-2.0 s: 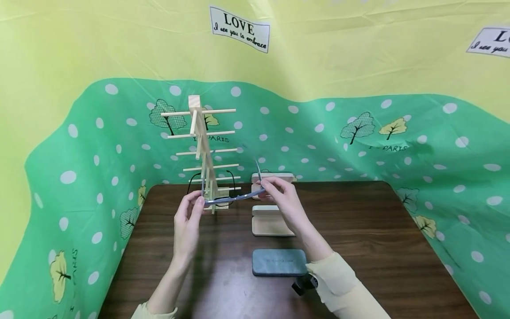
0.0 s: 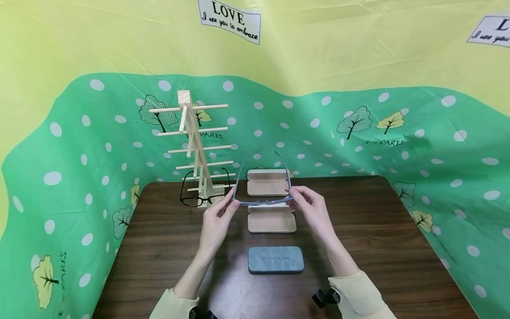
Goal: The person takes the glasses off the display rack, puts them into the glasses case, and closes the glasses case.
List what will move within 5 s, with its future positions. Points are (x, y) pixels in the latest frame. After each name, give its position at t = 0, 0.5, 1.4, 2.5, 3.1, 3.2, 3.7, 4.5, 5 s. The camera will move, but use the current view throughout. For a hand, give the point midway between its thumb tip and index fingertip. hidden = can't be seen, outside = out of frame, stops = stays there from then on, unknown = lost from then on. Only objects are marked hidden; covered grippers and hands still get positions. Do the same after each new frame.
blue-framed sunglasses: (265, 203) (268, 204) (272, 207) (270, 206) (270, 208) (271, 208) (271, 208) (272, 211) (272, 214)
left hand: (244, 195) (251, 199) (255, 203) (254, 202) (255, 204) (256, 205) (257, 206) (258, 208) (258, 211)
right hand: (297, 191) (301, 191) (303, 193) (301, 194) (301, 198) (300, 199) (300, 203) (301, 206) (301, 211)

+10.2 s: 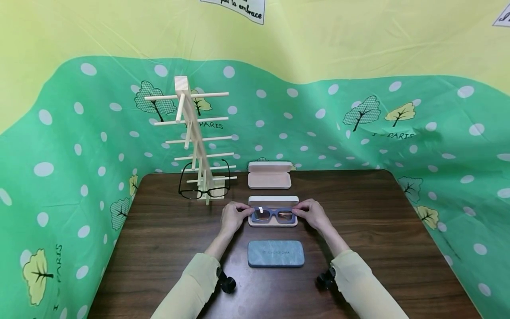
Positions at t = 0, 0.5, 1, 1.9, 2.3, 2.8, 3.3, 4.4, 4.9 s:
left hand: (260, 210) (259, 209) (258, 211) (258, 199) (261, 201) (261, 203) (262, 205) stops
right hand: (302, 212) (302, 212) (306, 210) (305, 198) (301, 198) (299, 199) (299, 201) (296, 207) (297, 208)

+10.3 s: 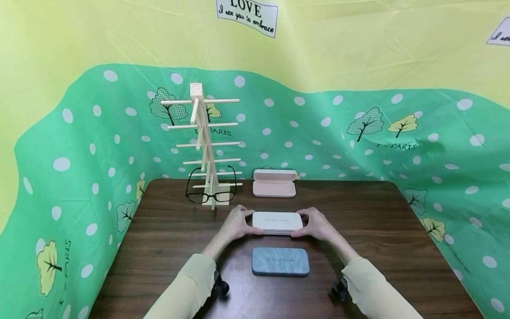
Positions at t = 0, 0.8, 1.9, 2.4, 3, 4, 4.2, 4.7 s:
black-framed glasses: (211, 196) (211, 196) (211, 196) (211, 196) (211, 196) (211, 198) (211, 200) (217, 207)
left hand: (267, 223) (266, 226) (230, 219) (211, 217) (186, 204) (194, 194) (194, 196) (198, 205)
right hand: (301, 226) (302, 227) (279, 203) (260, 193) (248, 191) (241, 192) (241, 192) (248, 197)

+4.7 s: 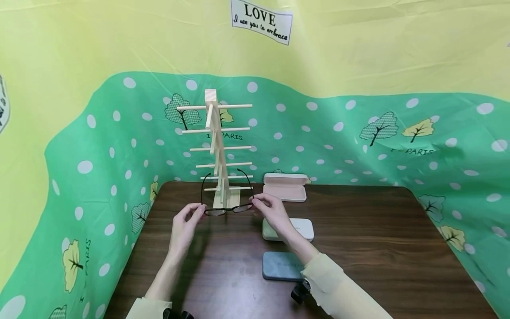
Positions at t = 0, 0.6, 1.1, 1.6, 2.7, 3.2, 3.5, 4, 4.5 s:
black-framed glasses: (229, 210) (241, 218) (255, 217) (263, 214) (276, 214) stops
left hand: (210, 208) (225, 217) (238, 213) (245, 205) (261, 204) (263, 205) stops
right hand: (259, 201) (272, 205) (286, 208) (295, 209) (307, 207) stops

